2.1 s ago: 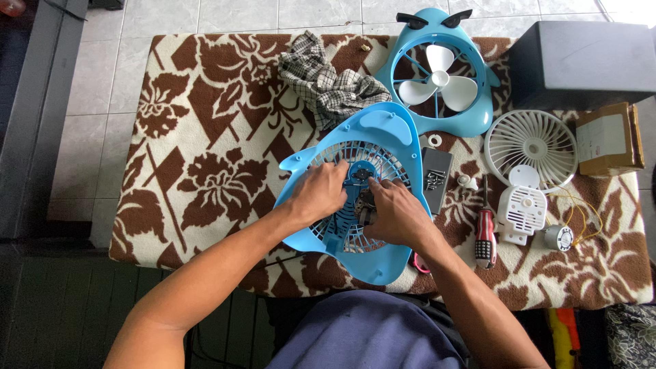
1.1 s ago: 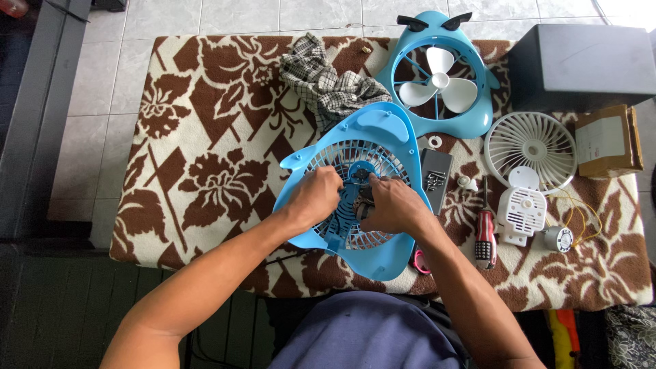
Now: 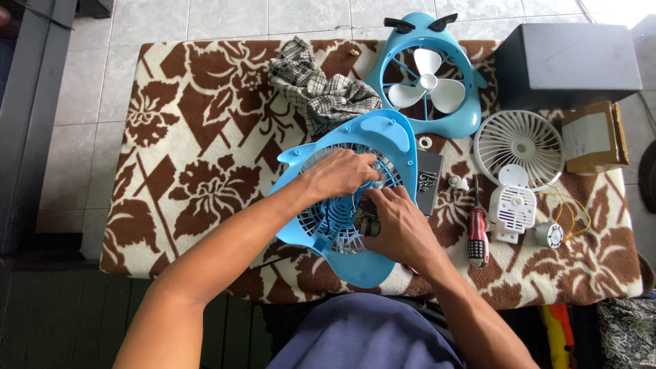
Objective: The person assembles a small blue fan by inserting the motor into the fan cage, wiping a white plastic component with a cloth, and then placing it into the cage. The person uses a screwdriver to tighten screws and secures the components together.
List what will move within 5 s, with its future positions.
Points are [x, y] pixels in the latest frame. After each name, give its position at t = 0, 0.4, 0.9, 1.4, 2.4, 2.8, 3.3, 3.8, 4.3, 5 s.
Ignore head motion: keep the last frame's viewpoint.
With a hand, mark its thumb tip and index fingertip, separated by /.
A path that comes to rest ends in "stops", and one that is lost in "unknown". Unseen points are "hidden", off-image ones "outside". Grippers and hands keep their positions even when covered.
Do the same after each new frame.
left hand: [365, 177]/[379, 179] [361, 168]/[369, 174] [371, 165]/[370, 161] [367, 172]/[368, 164] [368, 163]/[360, 164] [367, 168]/[363, 169] [369, 158]/[361, 153] [359, 162]/[349, 168] [358, 161]/[361, 168] [362, 186]/[356, 174]

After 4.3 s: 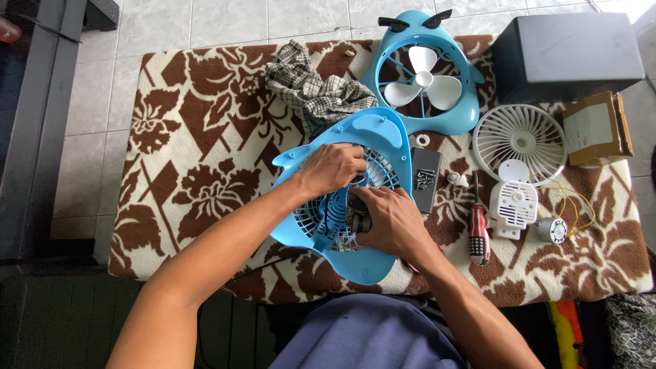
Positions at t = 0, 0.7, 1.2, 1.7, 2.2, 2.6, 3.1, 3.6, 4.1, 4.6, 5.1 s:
left hand: [356, 163]/[359, 169] [361, 188]/[355, 176] [361, 189]/[359, 178] [359, 188]/[358, 183] [357, 187]/[362, 176] [351, 188]/[361, 178] [340, 197]/[358, 169] [335, 203]/[341, 171] [336, 203]/[335, 185] [331, 205]/[326, 195] [328, 205]/[322, 196]
right hand: [360, 241]/[352, 189] [361, 243]/[356, 184] [360, 243]/[352, 191] [361, 241]/[352, 192] [361, 241]/[352, 190] [363, 241]/[352, 193] [361, 236]/[364, 186] stops

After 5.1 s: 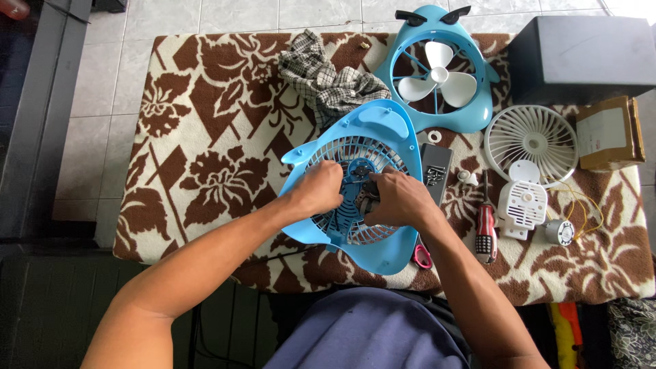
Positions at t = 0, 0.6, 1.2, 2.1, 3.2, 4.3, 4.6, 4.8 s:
left hand: [335, 196]/[329, 187] [328, 191]/[332, 192] [330, 191]/[340, 184] [331, 184]/[334, 184] [340, 179]/[364, 166] [341, 189]/[367, 164] [338, 188]/[365, 160] [332, 189]/[366, 162]
right hand: [369, 223]/[375, 175] [370, 222]/[375, 181] [368, 222]/[375, 187] [368, 223]/[374, 185] [369, 227]/[375, 183] [369, 219]/[373, 178] [360, 217]/[363, 175] [358, 221]/[361, 175]

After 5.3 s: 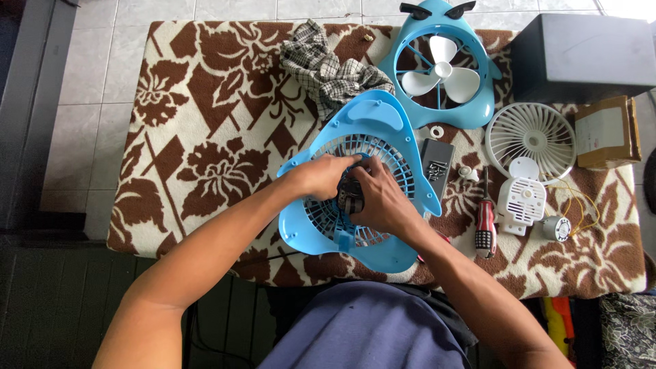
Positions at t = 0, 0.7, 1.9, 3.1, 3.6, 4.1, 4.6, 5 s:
left hand: [332, 189]/[361, 153] [344, 217]/[343, 170] [347, 217]/[350, 178] [346, 221]/[351, 177] [359, 222]/[349, 179] [363, 219]/[355, 182] [353, 203]/[354, 158] [351, 201]/[353, 163]
right hand: [354, 217]/[352, 173] [410, 196]/[432, 154] [416, 179]/[412, 175] [413, 183]/[413, 174] [387, 193]/[366, 165] [369, 203]/[370, 159] [371, 199]/[369, 173] [369, 199]/[372, 175]

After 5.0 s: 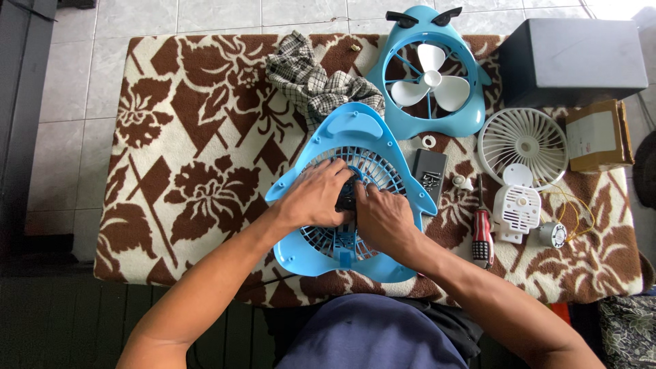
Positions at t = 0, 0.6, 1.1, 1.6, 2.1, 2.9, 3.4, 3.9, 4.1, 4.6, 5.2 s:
left hand: [346, 215]/[346, 176] [348, 218]/[352, 173] [360, 222]/[351, 174] [351, 218]/[349, 169] [355, 217]/[345, 163] [350, 217]/[338, 167] [354, 218]/[335, 165] [350, 222]/[329, 166] [332, 220]/[322, 177] [333, 220]/[335, 191] [322, 209]/[334, 193]
right hand: [364, 212]/[365, 186] [364, 218]/[363, 178] [363, 218]/[366, 182] [356, 218]/[364, 178] [353, 216]/[362, 179] [352, 218]/[361, 167] [361, 208]/[357, 163] [370, 194]/[356, 161] [391, 185]/[386, 169] [366, 223]/[361, 188] [364, 223]/[360, 188]

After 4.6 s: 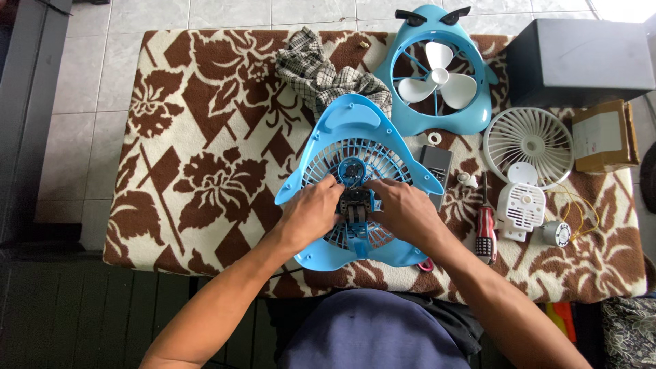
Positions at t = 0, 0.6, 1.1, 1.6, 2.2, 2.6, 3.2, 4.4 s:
blue fan cage: [357, 191] [354, 192] [356, 187] [351, 181] [328, 180] [333, 178] stops
white slotted plastic motor cover: [522, 205] [522, 205] [522, 205] [522, 205] [522, 205] [522, 205] [565, 160] [309, 201]
checkered cloth: [328, 77] [328, 77] [328, 77] [328, 77] [328, 77] [328, 77] [328, 77] [358, 48]
left hand: [338, 216]/[340, 188] [327, 205]/[339, 189] [315, 201]/[290, 171] [291, 216]/[291, 227] [269, 220]/[234, 204] [408, 223]/[408, 198] [466, 202]/[466, 186] [279, 183]/[328, 165]
right hand: [370, 220]/[366, 185] [368, 220]/[366, 186] [504, 180]/[510, 172] [411, 233]/[407, 218] [428, 224]/[425, 203] [505, 228]/[537, 183] [525, 194]/[562, 135] [399, 47]/[396, 40]

